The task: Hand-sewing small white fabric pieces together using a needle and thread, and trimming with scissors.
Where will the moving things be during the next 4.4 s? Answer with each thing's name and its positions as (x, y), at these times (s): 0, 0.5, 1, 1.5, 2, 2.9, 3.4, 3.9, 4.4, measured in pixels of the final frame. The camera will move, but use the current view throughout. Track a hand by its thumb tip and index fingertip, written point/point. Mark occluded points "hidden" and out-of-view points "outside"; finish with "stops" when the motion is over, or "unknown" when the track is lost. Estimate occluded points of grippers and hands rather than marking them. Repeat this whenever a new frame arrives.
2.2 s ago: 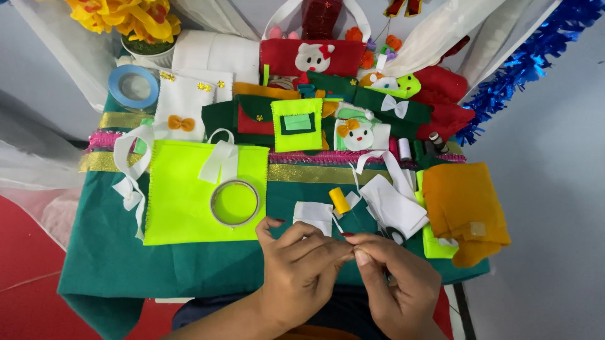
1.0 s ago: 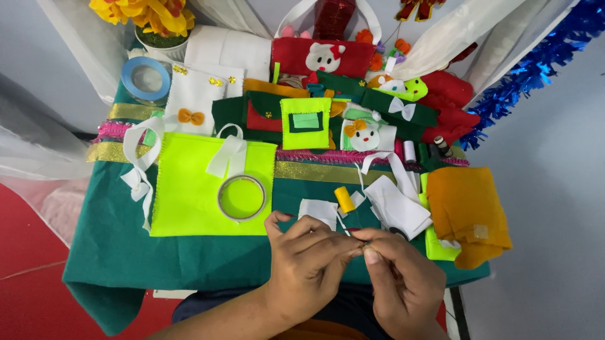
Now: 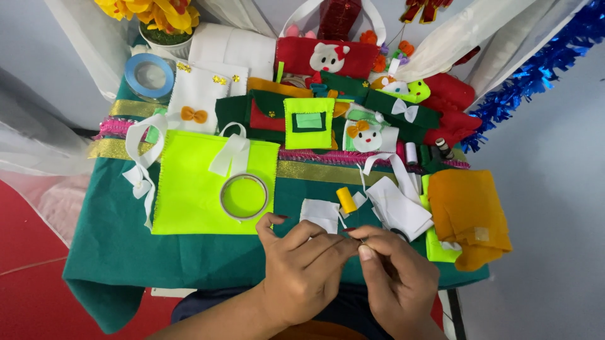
needle with yellow thread: (360, 242) (356, 237) (345, 224) (355, 233) (371, 236) (368, 235) stops
left hand: (339, 240)/(358, 247) (338, 242)/(352, 240) (331, 228)/(339, 227) (347, 226)/(352, 233) (367, 242)/(371, 241) (367, 242)/(369, 239) (367, 242)/(369, 241) (366, 241)/(368, 241) (364, 239)/(367, 239)
right hand: (365, 247)/(359, 242) (366, 240)/(356, 235) (385, 219)/(383, 218) (385, 231)/(378, 219) (378, 235)/(376, 226) (376, 237)/(375, 229) (374, 237)/(375, 229) (372, 235)/(371, 225) (372, 234)/(369, 224)

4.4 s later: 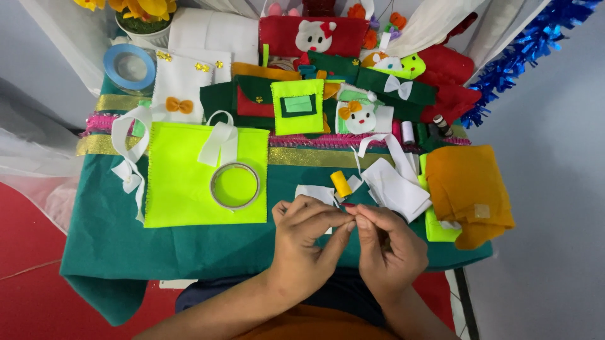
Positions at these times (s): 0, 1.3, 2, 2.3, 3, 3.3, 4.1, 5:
yellow thread spool: (340, 183) (340, 183) (322, 198) (313, 194) (291, 187) (280, 182) stops
black-handled scissors: (395, 216) (395, 216) (395, 216) (395, 216) (395, 216) (395, 216) (384, 217) (304, 200)
needle with yellow thread: (354, 216) (331, 204) (329, 189) (328, 191) (307, 176) (272, 186) (214, 186) (211, 193)
left hand: (353, 223)/(356, 222) (314, 213)/(318, 216) (333, 187)/(332, 188) (335, 187)/(335, 188) (298, 172)/(294, 169) (261, 178)/(251, 175) (197, 180)/(177, 174) (218, 193)/(192, 191)
right hand: (361, 217)/(358, 208) (396, 202)/(397, 197) (331, 198)/(328, 198) (335, 192)/(332, 189) (303, 193)/(300, 185) (295, 196)/(287, 187) (379, 229)/(396, 222) (307, 211)/(313, 197)

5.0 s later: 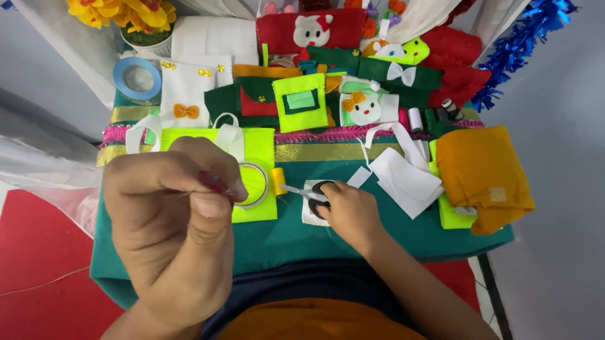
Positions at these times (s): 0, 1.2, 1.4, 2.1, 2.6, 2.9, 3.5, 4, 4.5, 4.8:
black-handled scissors: (313, 195) (382, 191) stops
needle with yellow thread: (208, 192) (350, 203) (356, 220) (353, 232) (365, 244) (369, 227) (371, 225) (370, 208) (369, 212) (369, 214)
left hand: (214, 192)/(190, 191) (351, 198)/(349, 197) (357, 217)/(353, 216) (333, 259)/(329, 259) (354, 277)/(347, 280) (359, 292)/(369, 280) (379, 255)/(389, 199) (368, 220)/(385, 226) (366, 224)/(383, 215) (368, 228)/(383, 219)
right hand: (318, 207)/(323, 192) (373, 247)/(318, 233) (376, 201)/(363, 207) (424, 179)/(411, 181) (417, 194)/(396, 193) (406, 209)/(385, 202) (386, 223)/(368, 216) (398, 199)/(380, 179) (396, 212)/(388, 208) (392, 209)/(380, 205)

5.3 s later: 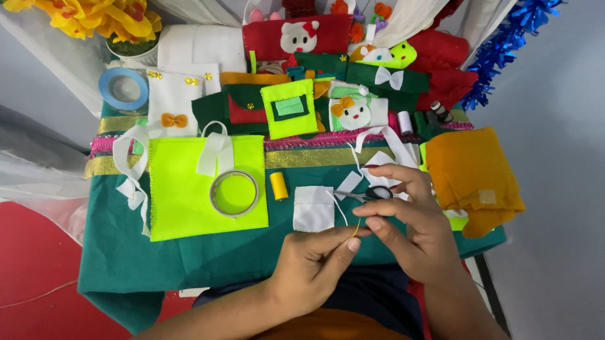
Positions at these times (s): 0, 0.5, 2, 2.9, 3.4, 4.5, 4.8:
black-handled scissors: (367, 197) (367, 197) (367, 197) (367, 197) (367, 197) (365, 202) (388, 204)
needle with yellow thread: (357, 228) (357, 230) (294, 218) (329, 232) (331, 194) (339, 208) (349, 210)
left hand: (356, 243)/(370, 227) (354, 242)/(368, 229) (242, 144)/(264, 143) (268, 160)/(286, 159) (327, 198)/(345, 195) (346, 211)/(358, 215) (350, 215)/(363, 215)
right hand: (375, 218)/(358, 212) (373, 218)/(360, 225) (312, 250)/(301, 262) (357, 269)/(353, 281) (369, 277)/(374, 258) (376, 214)/(378, 199) (391, 219)/(398, 204)

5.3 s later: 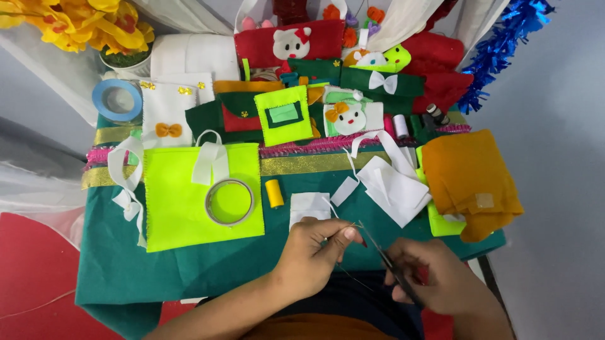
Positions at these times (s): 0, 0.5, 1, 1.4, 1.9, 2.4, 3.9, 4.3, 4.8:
black-handled scissors: (390, 263) (387, 268) (384, 220) (378, 218) (361, 215) stops
needle with yellow thread: (354, 226) (361, 235) (347, 269) (336, 250) (283, 219) (331, 212) (344, 214) (340, 220) (352, 229)
left hand: (354, 229)/(363, 241) (362, 238)/(364, 252) (358, 231)/(366, 245) (336, 215)/(352, 224) (159, 154)/(167, 152) (324, 220)/(335, 199) (347, 249)/(314, 176) (331, 222)/(349, 224) (350, 230)/(358, 236)
right hand: (384, 293)/(388, 274) (384, 282)/(383, 276) (388, 239)/(396, 219) (348, 234)/(334, 202) (346, 251)/(338, 265) (388, 213)/(381, 197) (349, 218)/(347, 215) (348, 215)/(347, 215) (365, 232)/(361, 231)

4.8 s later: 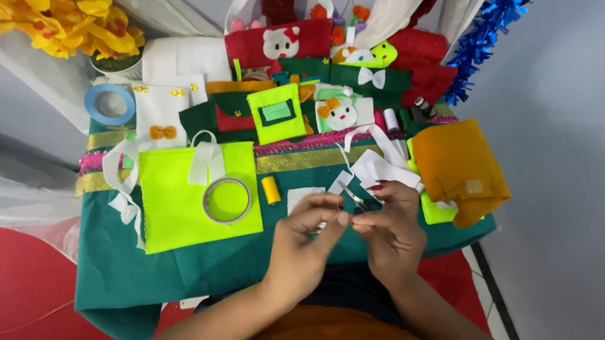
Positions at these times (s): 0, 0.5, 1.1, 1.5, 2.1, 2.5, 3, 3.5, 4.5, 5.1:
needle with yellow thread: (347, 216) (339, 254) (353, 250) (361, 252) (356, 238) (352, 224) (355, 233) (334, 227) (322, 208) (316, 215)
left hand: (344, 217)/(353, 223) (328, 255)/(329, 253) (341, 261)/(350, 255) (349, 248)/(359, 248) (349, 238)/(349, 231) (344, 227)/(344, 218) (357, 240)/(362, 220) (326, 215)/(337, 218) (303, 164)/(313, 174) (277, 182)/(325, 158)
right hand: (359, 219)/(356, 218) (344, 246)/(346, 250) (354, 247)/(363, 248) (378, 251)/(373, 247) (365, 234)/(359, 239) (360, 220)/(349, 224) (359, 231)/(346, 221) (349, 233)/(341, 240) (338, 227)/(326, 214) (323, 203)/(323, 194)

